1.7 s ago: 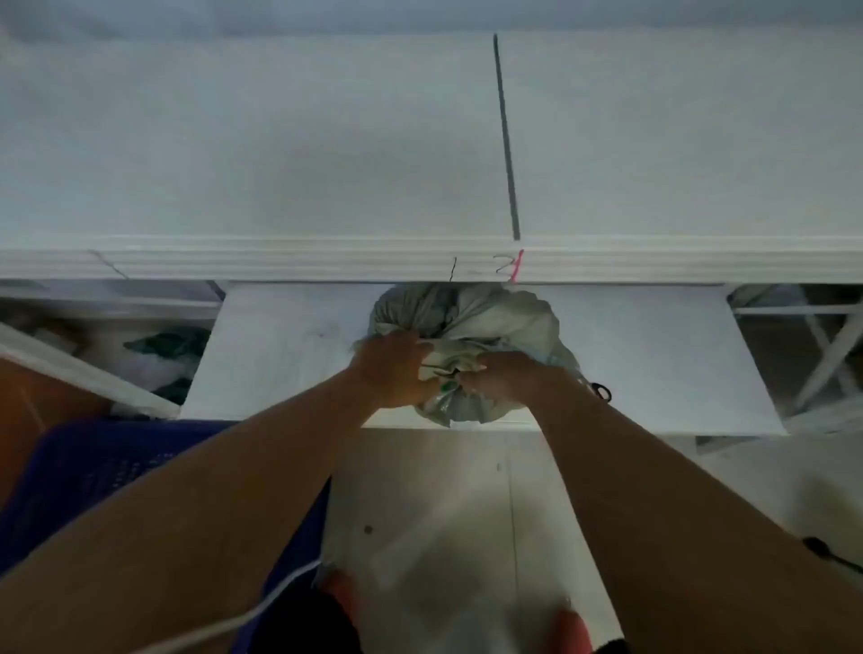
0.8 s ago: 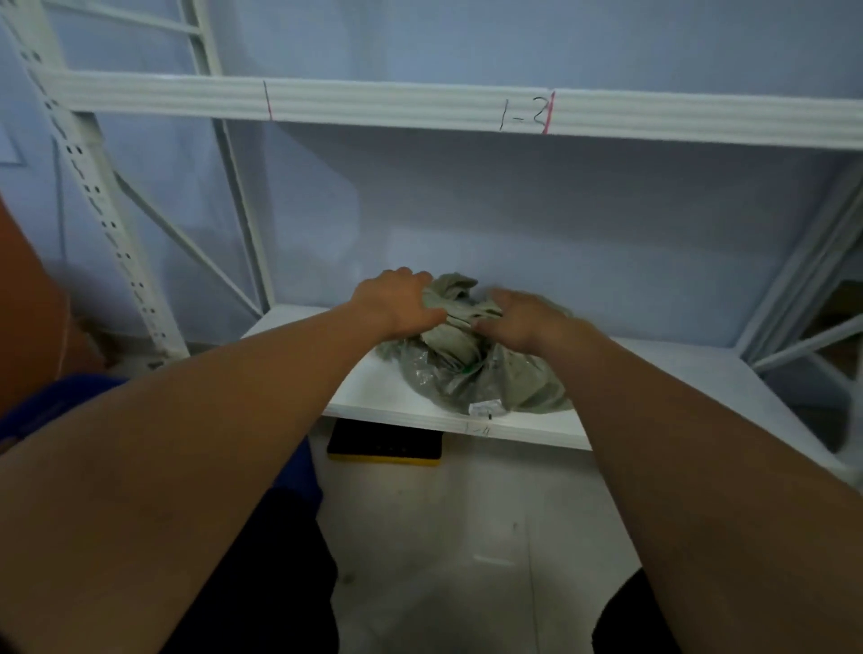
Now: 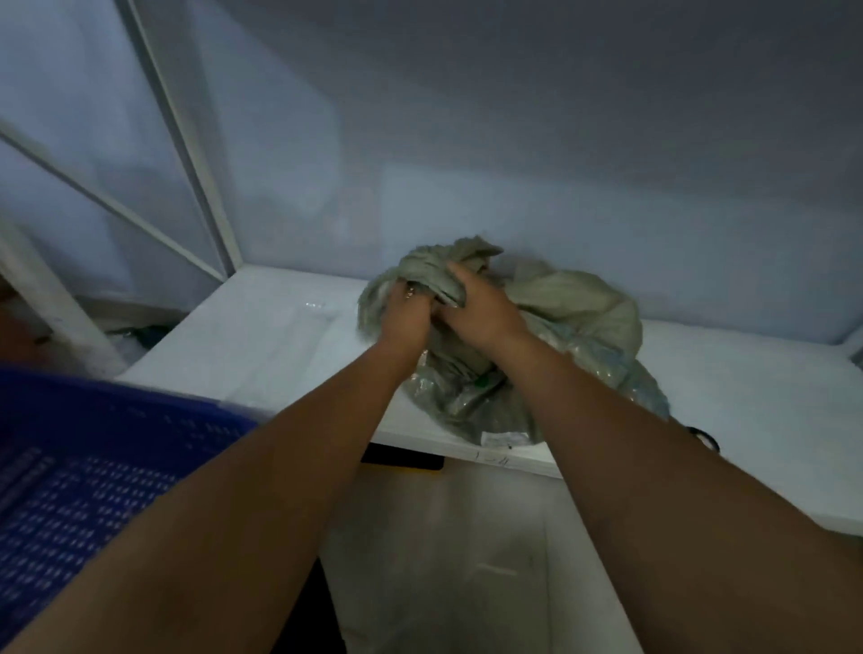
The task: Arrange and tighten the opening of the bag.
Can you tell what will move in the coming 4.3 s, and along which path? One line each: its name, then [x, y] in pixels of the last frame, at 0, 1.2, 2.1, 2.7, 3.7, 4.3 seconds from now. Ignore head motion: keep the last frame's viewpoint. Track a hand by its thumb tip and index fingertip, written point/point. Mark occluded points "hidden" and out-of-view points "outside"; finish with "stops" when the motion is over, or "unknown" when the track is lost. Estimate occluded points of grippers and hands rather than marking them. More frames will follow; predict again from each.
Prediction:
green woven sack: [512, 344] [509, 351] [505, 349] [511, 354] [484, 336] [481, 354]
left hand: [432, 287]/[435, 280] [464, 305]/[463, 290] [420, 309]/[412, 310] [443, 248]/[436, 246] [443, 245]/[465, 240] [438, 253]/[452, 260]
right hand: [429, 302]/[443, 263] [541, 286]/[543, 291] [580, 314]/[589, 322] [604, 257]/[600, 255] [463, 242]/[449, 252] [400, 288]/[406, 280]

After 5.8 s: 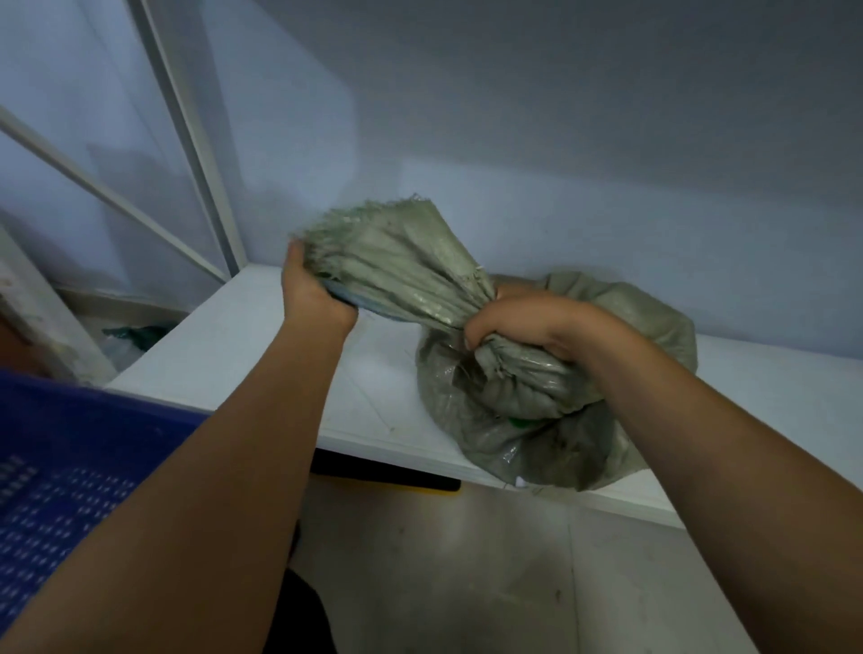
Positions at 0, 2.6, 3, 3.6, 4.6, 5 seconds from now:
green woven sack: [533, 371] hidden hidden [516, 631] [519, 554] [517, 558]

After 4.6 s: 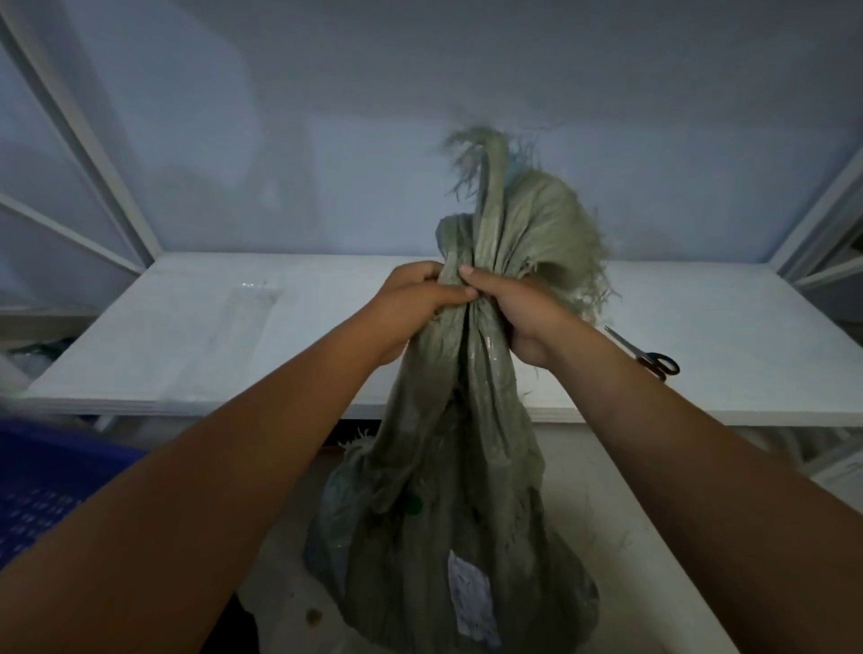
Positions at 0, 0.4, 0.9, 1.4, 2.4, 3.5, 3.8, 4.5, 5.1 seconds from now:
green woven sack: [458, 458] [457, 462] [453, 460] [447, 465] [451, 477] [446, 457] [446, 454] [455, 453] [461, 454]
white zip tie: hidden hidden hidden hidden hidden [318, 391] [315, 389] [367, 263] [420, 317]
left hand: [470, 294]/[470, 284] [477, 293]/[484, 295] [314, 359]/[291, 367] [313, 377]/[318, 373] [319, 374]/[315, 375] [327, 378]/[318, 373] [327, 372]/[318, 376] [372, 303]/[385, 306] [432, 314]/[427, 326]
right hand: [457, 271]/[452, 278] [453, 271]/[438, 283] [443, 305]/[450, 306] [419, 312]/[429, 309] [405, 325]/[418, 320] [400, 314]/[414, 310] [401, 314]/[413, 312] [426, 299]/[436, 298] [436, 292]/[445, 296]

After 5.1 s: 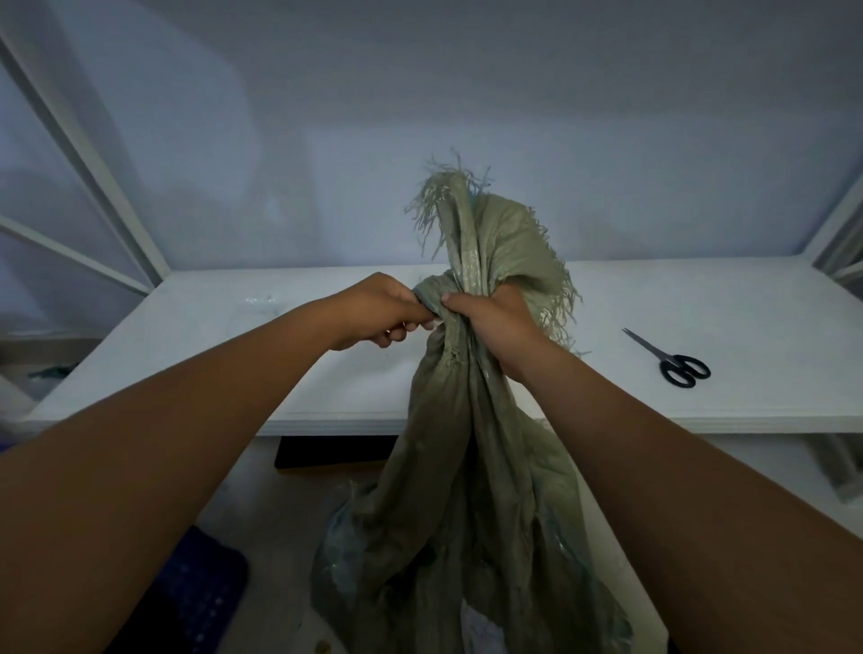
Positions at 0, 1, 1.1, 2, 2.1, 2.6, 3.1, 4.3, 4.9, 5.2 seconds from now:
green woven sack: [469, 472] [467, 466] [470, 467] [469, 467] [470, 466] [473, 467] [475, 479] [460, 491] [450, 480] [452, 489]
white zip tie: [421, 324] [389, 325] [405, 322] [431, 337] [434, 333] [444, 311] [475, 300] [460, 321] [463, 278] [457, 279]
left hand: [433, 320]/[428, 333] [410, 320]/[401, 335] [415, 318]/[395, 329] [425, 342]/[424, 346] [427, 343]/[426, 346] [454, 317]/[452, 321] [478, 327]/[469, 316] [454, 334]/[449, 321] [440, 285]/[433, 254] [441, 295]/[456, 264]
right hand: [436, 296]/[447, 301] [444, 297]/[455, 282] [444, 301]/[459, 281] [433, 308]/[447, 290] [430, 311]/[447, 302] [462, 294]/[478, 314] [473, 312]/[472, 317] [469, 313]/[454, 321] [466, 289]/[458, 270] [469, 295]/[464, 264]

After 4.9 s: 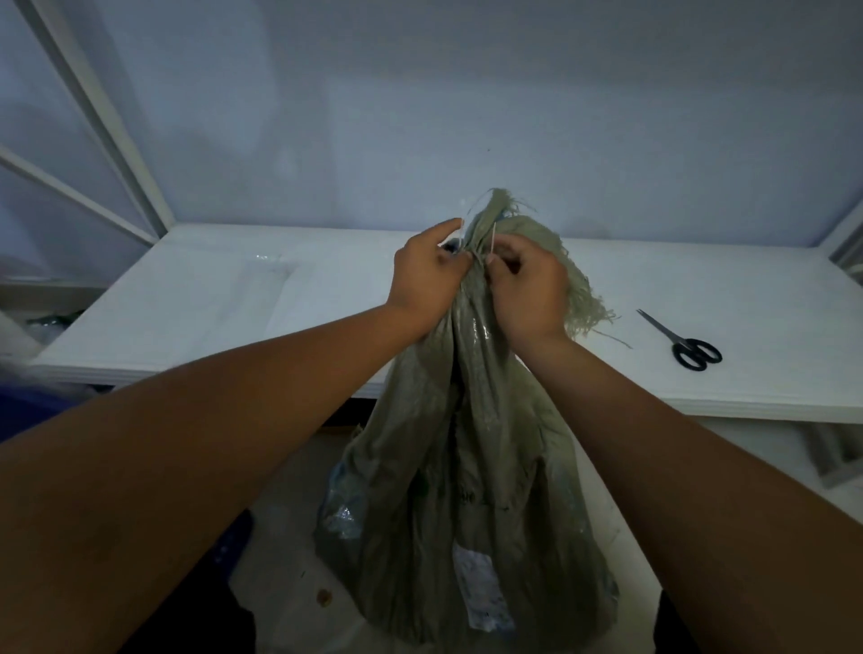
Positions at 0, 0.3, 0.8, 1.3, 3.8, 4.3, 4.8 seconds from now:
green woven sack: [465, 445] [467, 454] [466, 453] [465, 459] [456, 450] [455, 445] [443, 426]
white zip tie: [491, 245] [485, 246] [488, 247] [489, 272] [429, 331] [449, 310] [418, 329]
left hand: [466, 251]/[461, 219] [467, 262]/[485, 230] [466, 268]/[485, 239] [452, 286]/[485, 273] [415, 245]/[425, 250] [431, 307]/[423, 336] [432, 282]/[416, 281]
right hand: [494, 257]/[487, 237] [497, 263]/[493, 231] [498, 266]/[491, 233] [506, 288]/[482, 277] [435, 329]/[430, 327] [462, 315]/[455, 310] [423, 331]/[420, 327]

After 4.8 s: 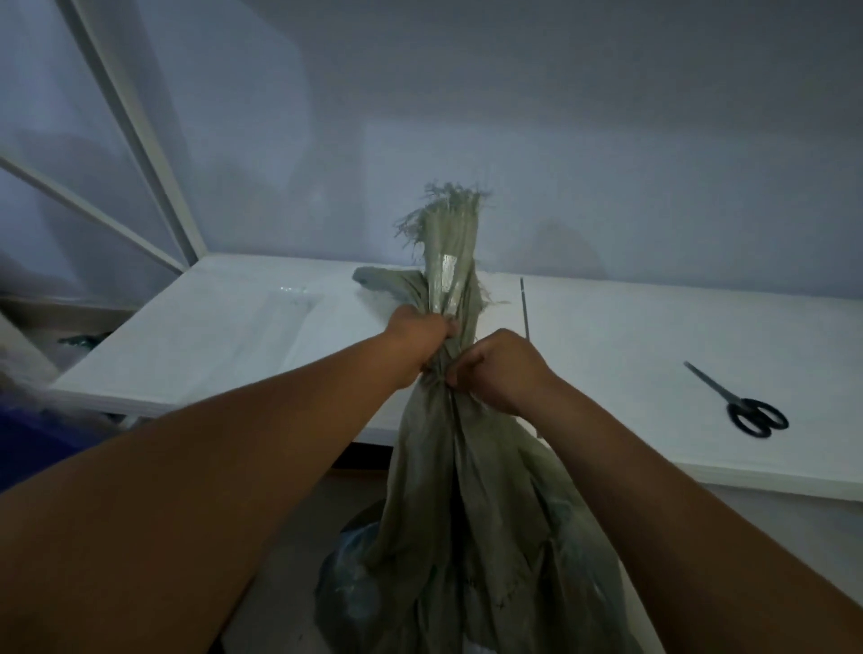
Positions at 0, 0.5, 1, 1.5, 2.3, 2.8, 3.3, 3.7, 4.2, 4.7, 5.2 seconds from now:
green woven sack: [465, 485] [468, 487] [467, 488] [475, 506] [476, 525] [474, 519] [478, 521] [476, 524] [479, 529] [480, 527] [481, 534]
white zip tie: [442, 376] [447, 354] [450, 351] [472, 371] [457, 378] [459, 369] [470, 374] [462, 376] [460, 374] [474, 371] [471, 389]
left hand: [460, 324]/[442, 322] [452, 291]/[449, 295] [458, 282]/[454, 295] [478, 378]/[479, 354] [474, 368]/[478, 365] [469, 369]/[467, 358] [465, 373]/[467, 351] [460, 378]/[466, 356] [470, 372]/[481, 339] [484, 370]/[490, 337] [461, 388]/[476, 367]
right hand: [448, 379]/[444, 374] [458, 354]/[446, 351] [469, 356]/[456, 351] [487, 378]/[478, 368] [486, 394]/[471, 389] [480, 377]/[471, 374] [491, 384]/[487, 391] [490, 390]/[478, 393] [490, 377]/[482, 390] [498, 371]/[492, 381] [500, 386]/[492, 398]

